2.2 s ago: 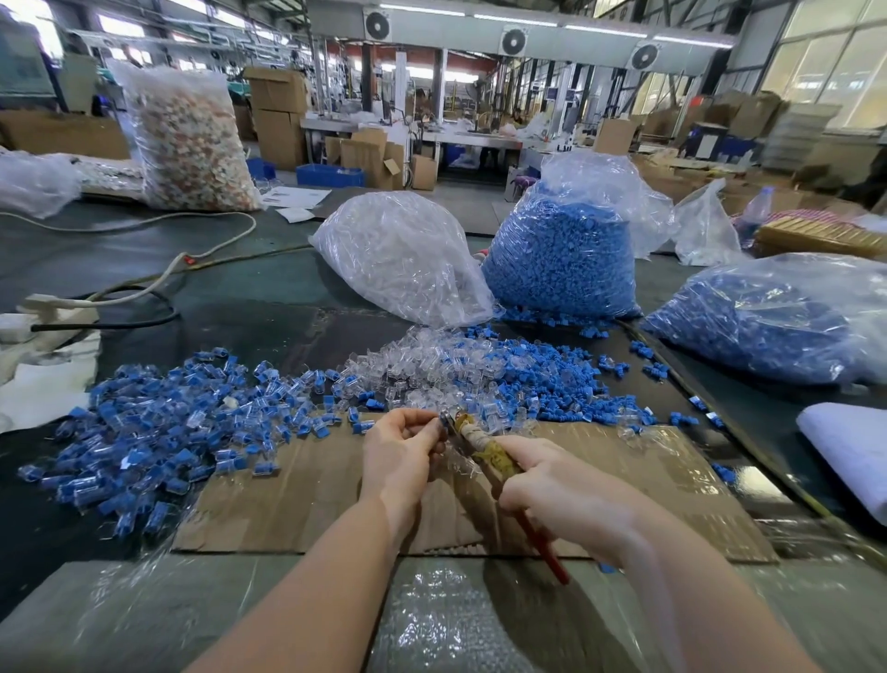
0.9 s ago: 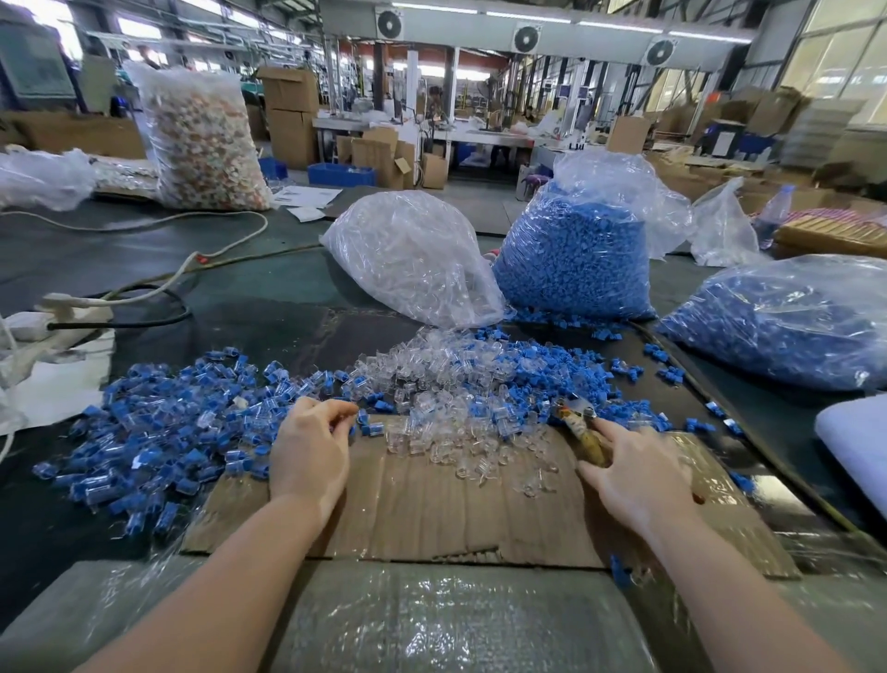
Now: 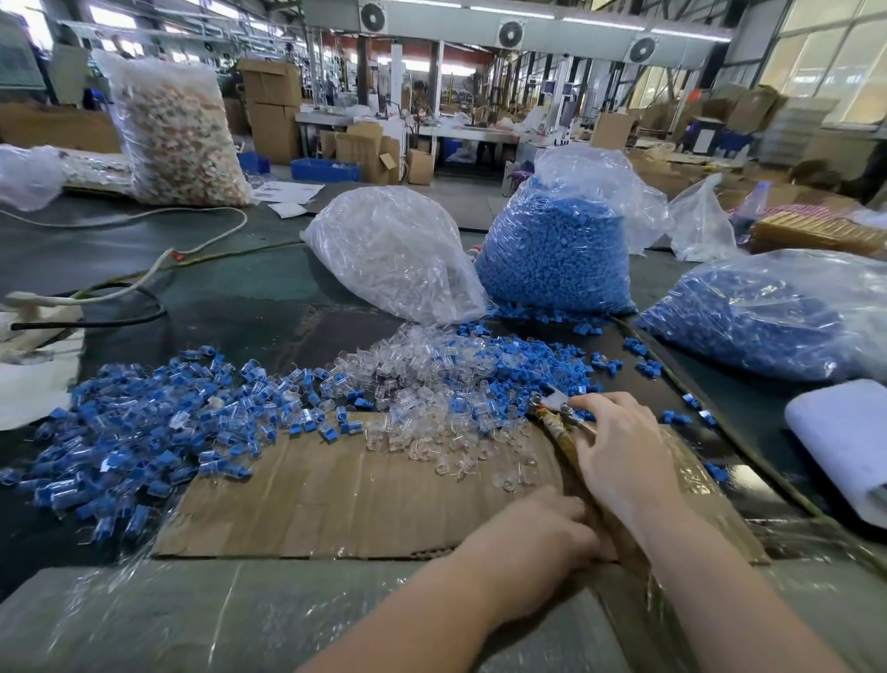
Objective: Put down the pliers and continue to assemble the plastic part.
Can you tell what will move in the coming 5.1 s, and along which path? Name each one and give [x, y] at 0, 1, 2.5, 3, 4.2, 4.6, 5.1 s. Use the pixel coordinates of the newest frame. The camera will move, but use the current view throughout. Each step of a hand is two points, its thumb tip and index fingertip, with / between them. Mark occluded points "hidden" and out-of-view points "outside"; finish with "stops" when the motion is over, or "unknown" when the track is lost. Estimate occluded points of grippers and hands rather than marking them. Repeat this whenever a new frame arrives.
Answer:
left hand: [590, 539]/[600, 534] [466, 445]/[473, 415] [468, 447]/[473, 449] [466, 441]/[469, 444] [466, 442]/[471, 446] [465, 443]/[468, 444] [465, 450]/[465, 451]
right hand: [573, 424]/[570, 393] [489, 451]/[499, 445] [532, 398]/[513, 384] [525, 372]/[536, 355] [530, 357]/[518, 344] [494, 405]/[484, 396] [482, 444]/[480, 422]

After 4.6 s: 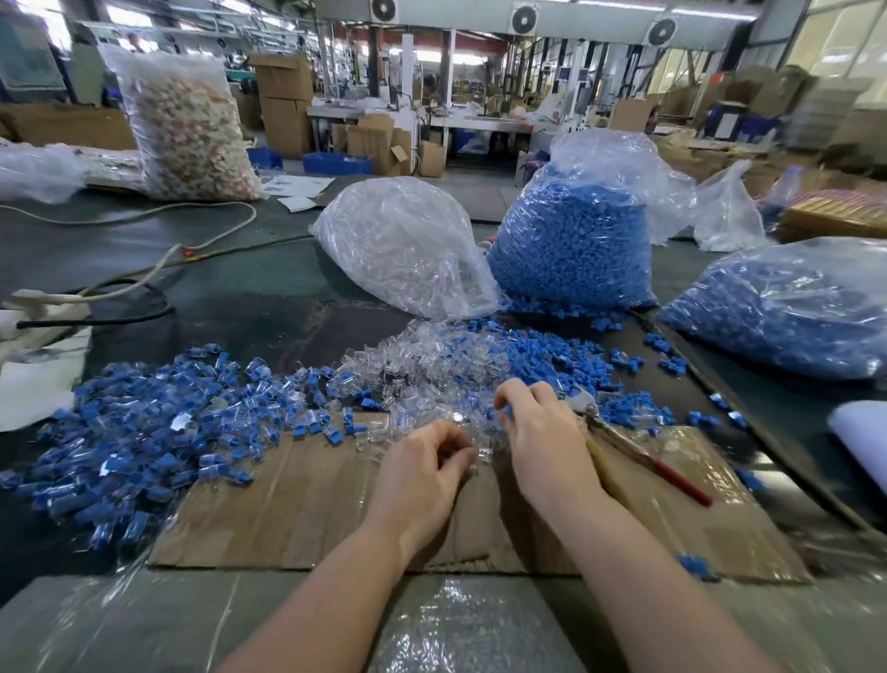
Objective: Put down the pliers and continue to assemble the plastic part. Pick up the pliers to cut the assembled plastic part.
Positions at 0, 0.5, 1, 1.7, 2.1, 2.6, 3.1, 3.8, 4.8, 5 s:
pliers with red and yellow handles: [621, 450] [621, 450] [621, 450] [621, 450] [621, 450] [621, 450] [621, 450] [621, 450] [598, 451] [600, 450]
small blue and clear plastic part: hidden hidden hidden hidden hidden [494, 454] [478, 459] [476, 464] [473, 457] [472, 454]
handful of small blue plastic pieces: hidden hidden [510, 470] [504, 476] hidden hidden hidden hidden [530, 470] [530, 470]
right hand: [507, 408]/[496, 399] [494, 450]/[492, 426] [534, 445]/[510, 406] [489, 453]/[489, 448] [491, 450]/[489, 453] [503, 449]/[496, 451] [487, 454]/[491, 469] [466, 470]/[465, 450] [599, 451]/[645, 428] [581, 463]/[635, 427]

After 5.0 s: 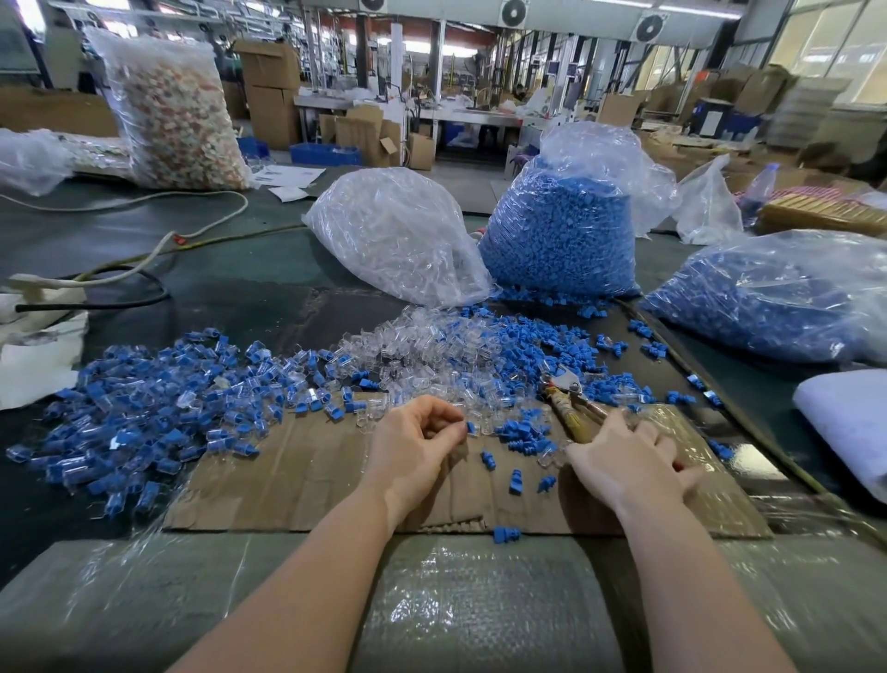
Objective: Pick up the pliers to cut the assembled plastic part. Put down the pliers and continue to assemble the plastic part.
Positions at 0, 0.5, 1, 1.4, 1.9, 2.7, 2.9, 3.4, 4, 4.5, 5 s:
pliers with red and yellow handles: [585, 419] [564, 403] [518, 426] [526, 417] [506, 426] [498, 416] [539, 403] [577, 429] [594, 431] stops
small blue and clear plastic part: [467, 426] [461, 415] [453, 385] [461, 399] [449, 383] [441, 382] hidden hidden hidden hidden hidden
left hand: [463, 428]/[464, 419] [457, 419]/[458, 412] [450, 390]/[453, 385] [459, 393]/[481, 371] [440, 389]/[444, 381] [430, 384]/[436, 374] [359, 364]/[367, 360] [492, 446]/[494, 418] [517, 489]/[510, 486] [525, 515]/[521, 498] [497, 442]/[499, 426]
right hand: [568, 435]/[618, 403] [556, 403]/[584, 419] [516, 464]/[510, 457] [528, 456]/[512, 438] [513, 464]/[514, 453] [493, 461]/[472, 433] [527, 437]/[524, 403] [552, 430]/[586, 408] [527, 478]/[516, 468] [511, 453]/[509, 453] [514, 429]/[512, 430]

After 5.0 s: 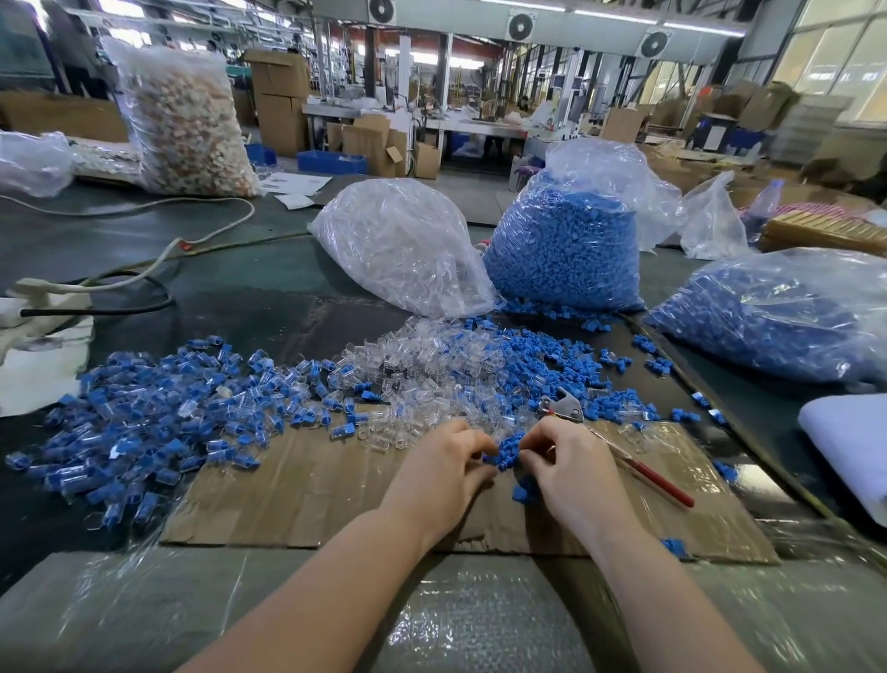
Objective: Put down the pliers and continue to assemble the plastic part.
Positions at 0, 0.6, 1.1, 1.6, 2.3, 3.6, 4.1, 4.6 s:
small blue and clear plastic part: hidden hidden hidden hidden hidden [475, 427] [463, 432] [455, 436]
left hand: [500, 459]/[503, 442] [465, 435]/[466, 435] [442, 419]/[446, 403] [443, 425]/[447, 416] [443, 417]/[449, 414] [445, 426]/[455, 416] [446, 434]/[458, 420] [443, 430]/[447, 428]
right hand: [518, 445]/[516, 447] [510, 423]/[514, 429] [486, 422]/[490, 431] [487, 436]/[486, 441] [487, 437]/[484, 441] [481, 427]/[486, 437] [471, 433]/[477, 444] [465, 442]/[474, 455]

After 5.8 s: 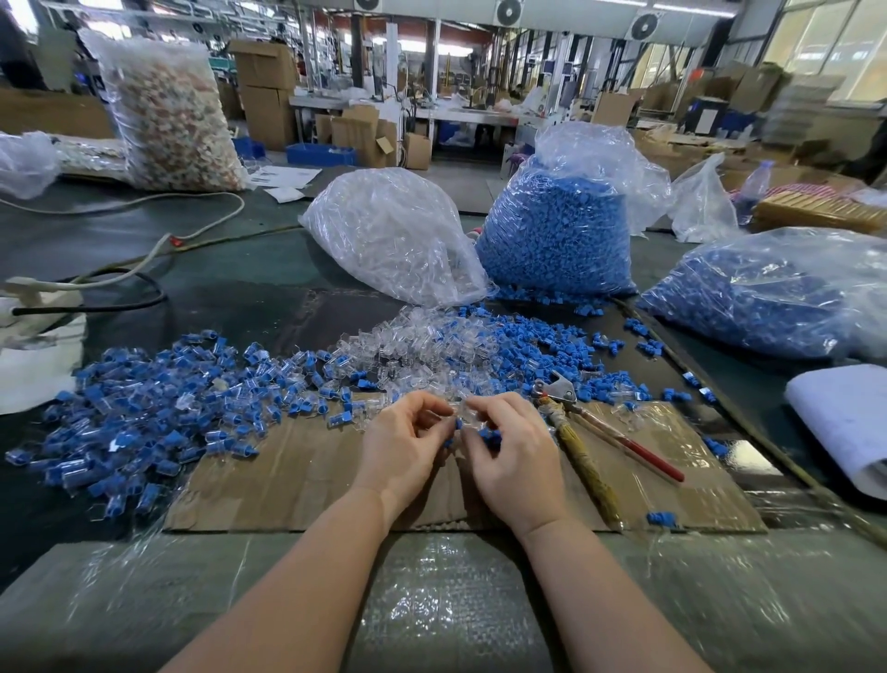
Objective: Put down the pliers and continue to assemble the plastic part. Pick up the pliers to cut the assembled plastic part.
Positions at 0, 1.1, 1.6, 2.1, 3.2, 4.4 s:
pliers with red and yellow handles: [592, 443] [574, 408] [498, 422] [500, 426] [583, 422] [592, 436]
small blue and clear plastic part: [457, 423] [448, 403] [442, 379] [441, 387] hidden hidden
left hand: [453, 421]/[454, 413] [441, 404]/[443, 399] [432, 381]/[433, 375] [433, 388]/[436, 381] [315, 379]/[322, 368] [475, 436]/[482, 420]
right hand: [467, 427]/[465, 403] [564, 409]/[586, 415] [493, 450]/[501, 447] [502, 454]/[504, 448] [570, 426]/[589, 390] [475, 420]/[470, 414]

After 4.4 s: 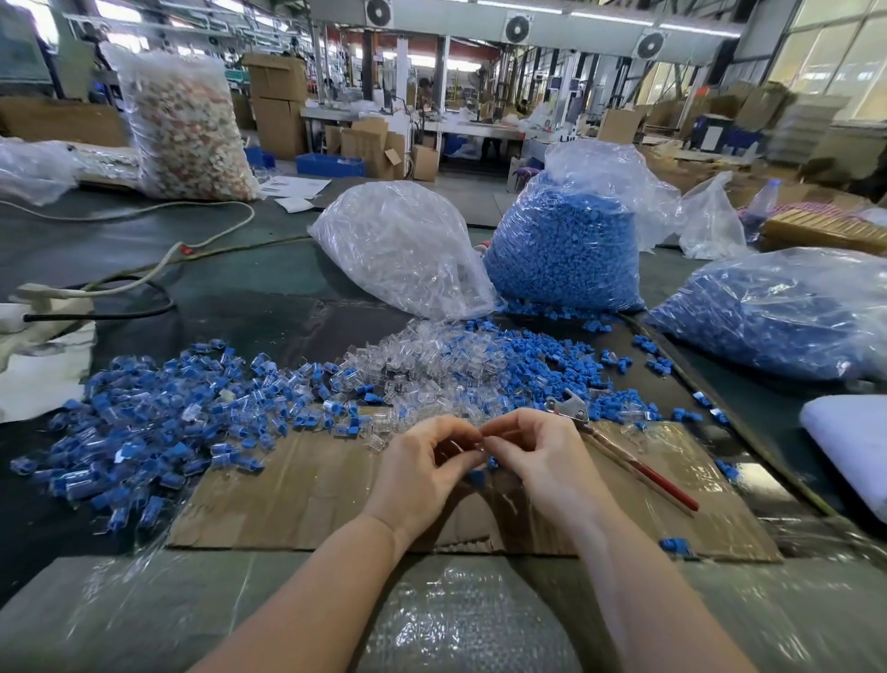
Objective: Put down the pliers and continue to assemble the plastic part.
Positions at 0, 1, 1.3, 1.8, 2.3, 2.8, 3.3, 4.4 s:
small blue and clear plastic part: hidden [490, 432] [487, 435] [478, 432] [471, 444] stops
left hand: [482, 456]/[490, 440] [452, 433]/[469, 421] [461, 449]/[471, 429] [460, 443]/[463, 441] [463, 447]/[468, 438] [459, 441]/[467, 433] [461, 444]/[469, 434] [461, 449]/[468, 436]
right hand: [482, 439]/[477, 433] [497, 431]/[481, 411] [497, 439]/[489, 435] [484, 436]/[488, 445] [471, 447]/[482, 464] [467, 455]/[459, 430] [467, 451]/[472, 454] [466, 454]/[472, 456]

